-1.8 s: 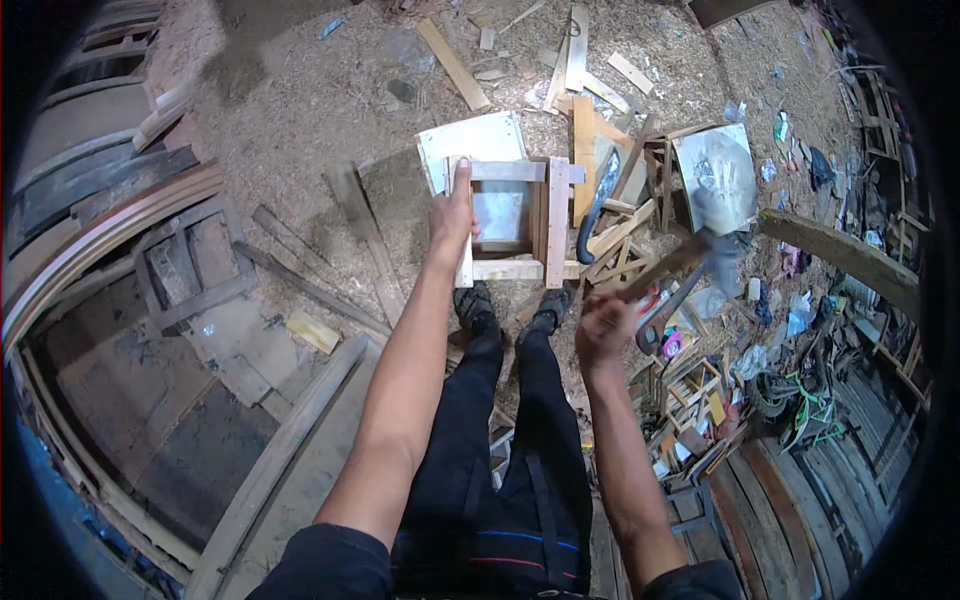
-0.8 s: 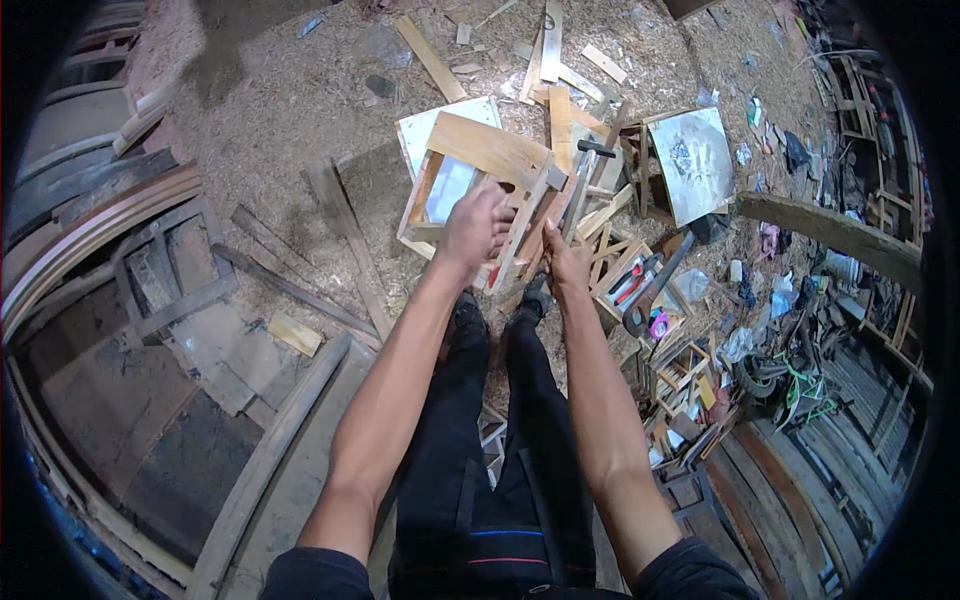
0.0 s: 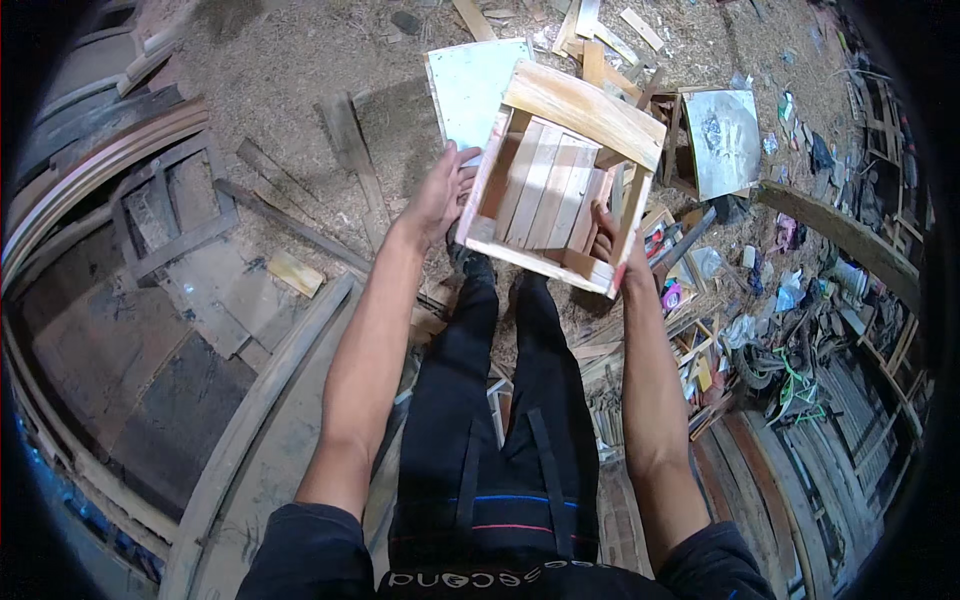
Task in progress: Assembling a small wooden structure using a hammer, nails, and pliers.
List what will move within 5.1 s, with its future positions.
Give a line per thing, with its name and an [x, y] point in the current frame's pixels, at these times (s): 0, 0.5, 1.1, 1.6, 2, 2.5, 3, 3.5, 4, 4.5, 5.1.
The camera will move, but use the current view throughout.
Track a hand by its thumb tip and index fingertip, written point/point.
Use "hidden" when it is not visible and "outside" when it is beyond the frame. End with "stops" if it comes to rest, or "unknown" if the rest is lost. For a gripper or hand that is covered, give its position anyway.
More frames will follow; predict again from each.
small wooden stool frame: [558, 180] [522, 144] [475, 93] [479, 114] [519, 124] [584, 168] [585, 178] [582, 140] [575, 144] [566, 132] [508, 151]
wooden-handled hammer: [617, 192] [633, 211] [656, 241] [722, 242] [647, 243] [690, 170] [674, 168] [664, 148] [648, 149] [636, 149] [633, 112]
left hand: [457, 142]/[490, 156] [477, 150]/[466, 145] [429, 103]/[443, 114] [441, 121]/[461, 121] [457, 113]/[471, 119] [450, 128]/[501, 131] [421, 112]/[489, 100] [472, 128]/[486, 134] [488, 164]/[506, 162] [484, 169]/[495, 171] [387, 146]/[460, 122]
right hand: [601, 202]/[599, 215] [606, 167]/[592, 181] [631, 314]/[615, 310] [683, 289]/[662, 287] [661, 301]/[637, 303] [667, 191]/[660, 200] [647, 187]/[639, 173] [636, 197]/[628, 182] [629, 194]/[617, 194] [619, 192]/[614, 177] [615, 174]/[613, 156]

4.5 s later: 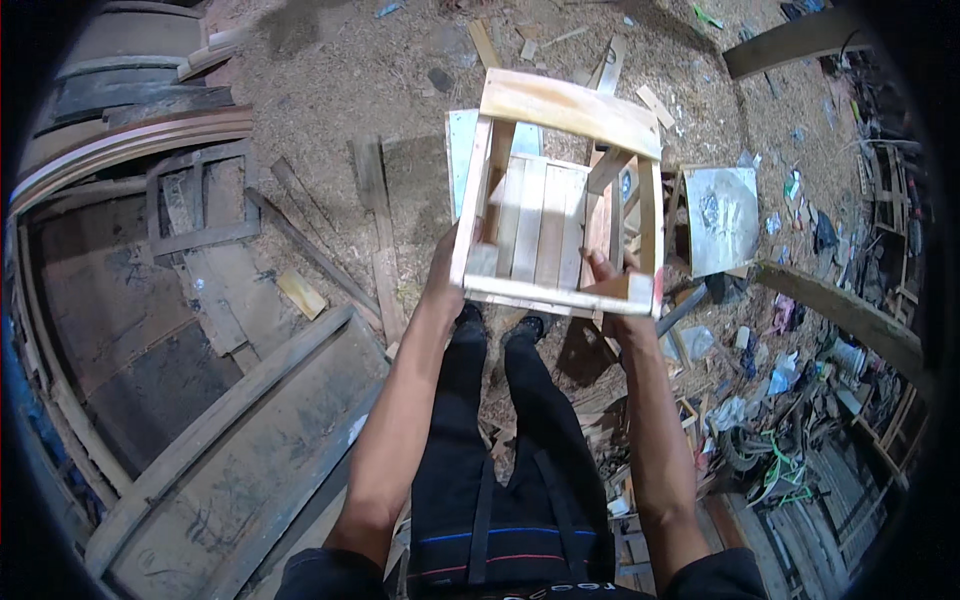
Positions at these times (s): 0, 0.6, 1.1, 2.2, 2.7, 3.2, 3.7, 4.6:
small wooden stool frame: [555, 198] [498, 209] [540, 202] [501, 173] stops
wooden-handled hammer: [617, 217] [615, 182] [649, 189] [563, 144] [591, 170] [694, 276] [724, 229] [702, 197]
left hand: [475, 222]/[487, 227] [393, 188]/[459, 178] [464, 157]/[463, 154] [470, 158]/[447, 147] [495, 185]/[496, 173] [639, 253]/[642, 249] [702, 226]/[700, 220] [689, 191]/[701, 184]
right hand: [594, 256]/[595, 243] [590, 238]/[593, 222] [608, 238]/[617, 224] [539, 187]/[565, 173] [559, 217]/[570, 206] [665, 287]/[660, 286] [708, 241]/[704, 241] [695, 204]/[699, 210]

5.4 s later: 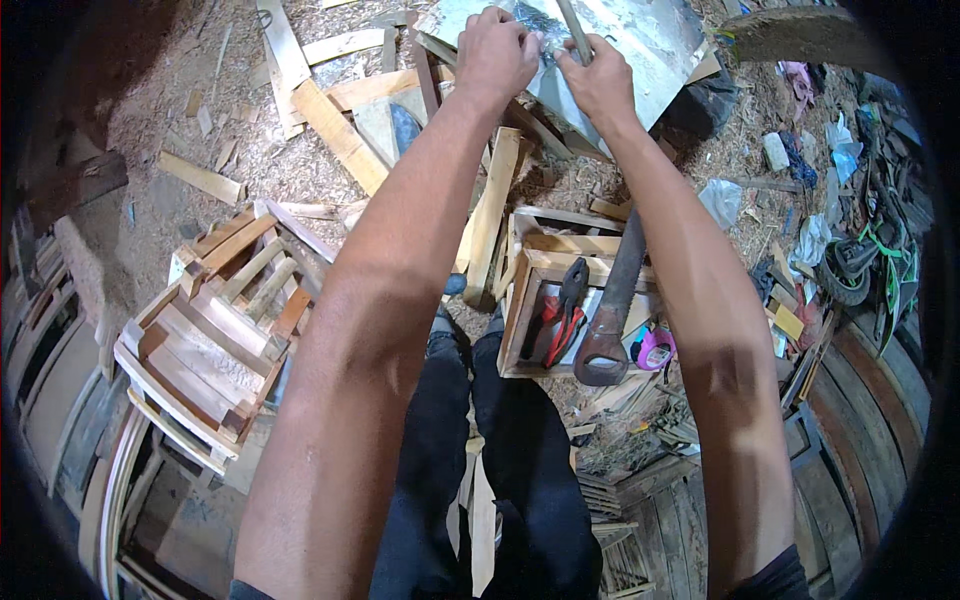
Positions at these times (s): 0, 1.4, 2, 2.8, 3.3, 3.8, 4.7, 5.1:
wooden-handled hammer: [573, 27] [587, 33] [661, 72] [237, 425] [217, 396] [200, 397] [172, 398] [173, 381]
left hand: [540, 39]/[525, 34] [561, 23]/[561, 20] [538, 36]/[536, 21] [153, 403]/[153, 394] [148, 375]/[151, 367] [147, 382]/[148, 375] [152, 380]/[152, 376] [157, 381]/[157, 378]
right hand: [559, 54]/[572, 51] [567, 60]/[575, 58] [607, 130]/[602, 129] [298, 484]/[289, 462] [268, 453]/[263, 433] [248, 453]/[239, 432] [209, 451]/[209, 421] [208, 435]/[207, 413]

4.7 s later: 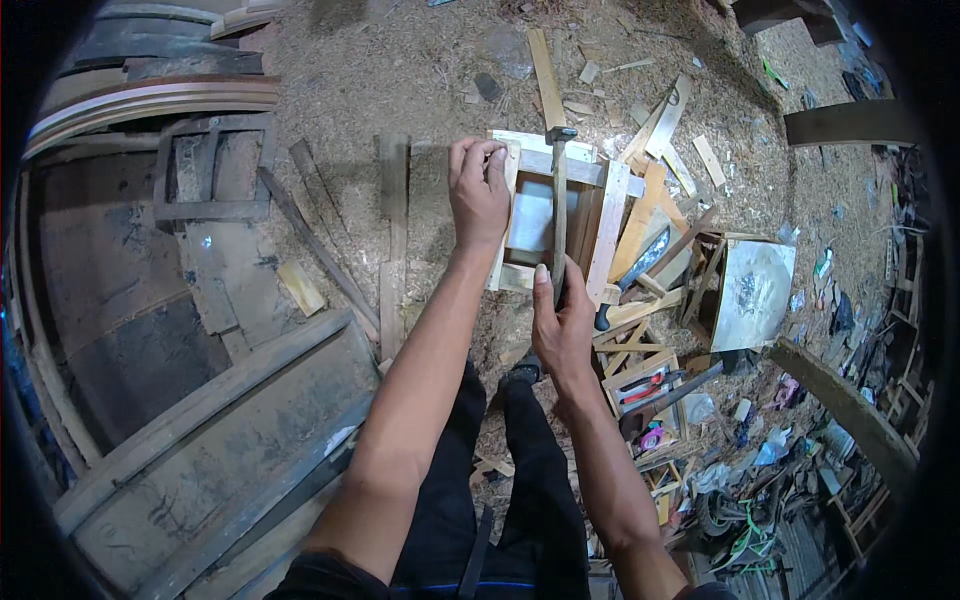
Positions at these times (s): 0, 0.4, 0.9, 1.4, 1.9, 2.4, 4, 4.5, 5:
wooden-handled hammer: [559, 210] [556, 198] [576, 144] [577, 146] [572, 138] [568, 128] [564, 125] [565, 123] [550, 191]
small metal nail: [498, 153] [498, 158] [503, 179] [511, 179] [505, 158] [504, 149] [510, 146] stops
left hand: [503, 152]/[499, 148] [502, 158]/[497, 154] [502, 182]/[496, 173] [507, 184]/[503, 172] [502, 161]/[502, 152] [497, 153]/[496, 145] [505, 146]/[501, 139] stops
right hand: [543, 270]/[551, 253] [534, 256]/[545, 244] [531, 192]/[554, 192] [533, 195]/[555, 196] [529, 185]/[555, 189] [524, 174]/[554, 180] [521, 170]/[554, 173] [524, 165]/[556, 167] [541, 264]/[556, 246]

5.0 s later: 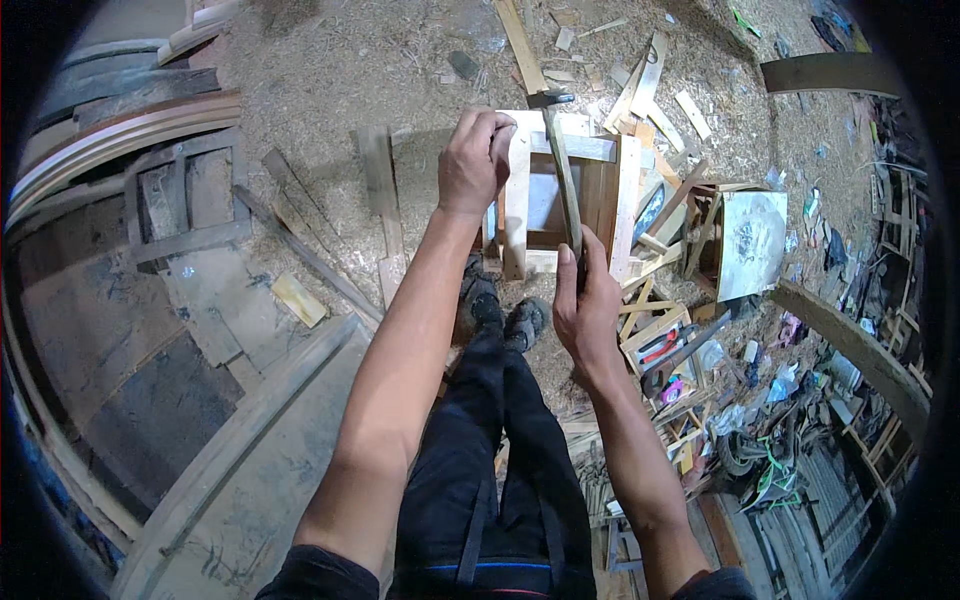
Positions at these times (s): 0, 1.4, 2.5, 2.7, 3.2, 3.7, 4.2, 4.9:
wooden-handled hammer: [564, 172] [550, 181] [567, 172] [553, 180] [561, 184] [549, 184] [574, 191] [593, 182]
left hand: [510, 128]/[504, 123] [511, 125]/[506, 122] [523, 130]/[515, 126] [521, 130]/[512, 124] [515, 149]/[505, 119] stops
right hand: [566, 250]/[575, 227] [564, 260]/[573, 226] [566, 275]/[583, 232] [563, 276]/[579, 232] [568, 282]/[584, 239] [564, 278]/[578, 235] [565, 282]/[578, 240] [576, 278]/[595, 239]

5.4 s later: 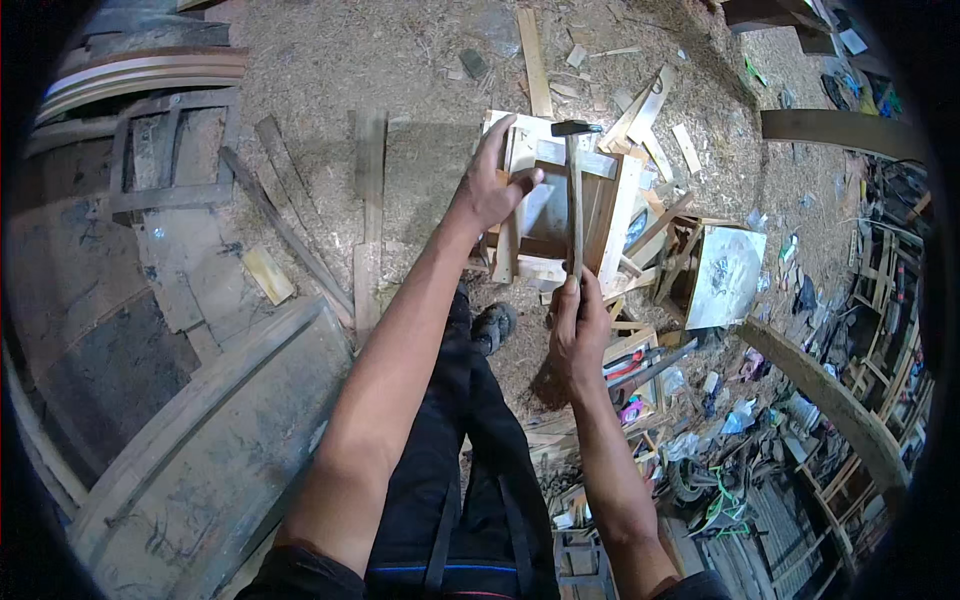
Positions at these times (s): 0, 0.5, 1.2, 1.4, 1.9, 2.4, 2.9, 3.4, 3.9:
wooden-handled hammer: [574, 198] [608, 213] [653, 348] [631, 345] [639, 360] [627, 357] [650, 355] hidden hidden
red-handled pliers: [626, 364] [626, 364] [626, 364] [626, 364] [636, 359] [645, 349] [643, 356] [557, 234] [509, 166]
left hand: [536, 165]/[510, 114] [544, 216]/[542, 191] [627, 342]/[627, 337] [612, 344]/[613, 336] [615, 348]/[613, 339] [619, 343]/[620, 332] [618, 354]/[620, 344] [496, 263]/[490, 250] [472, 200]/[465, 193]
right hand: [566, 284]/[566, 269] [574, 285]/[588, 278] [629, 364]/[633, 364] [608, 363]/[611, 364] [610, 372]/[627, 375] [601, 375]/[606, 371] [630, 366]/[629, 358] [554, 267]/[545, 261] [531, 197]/[530, 212]

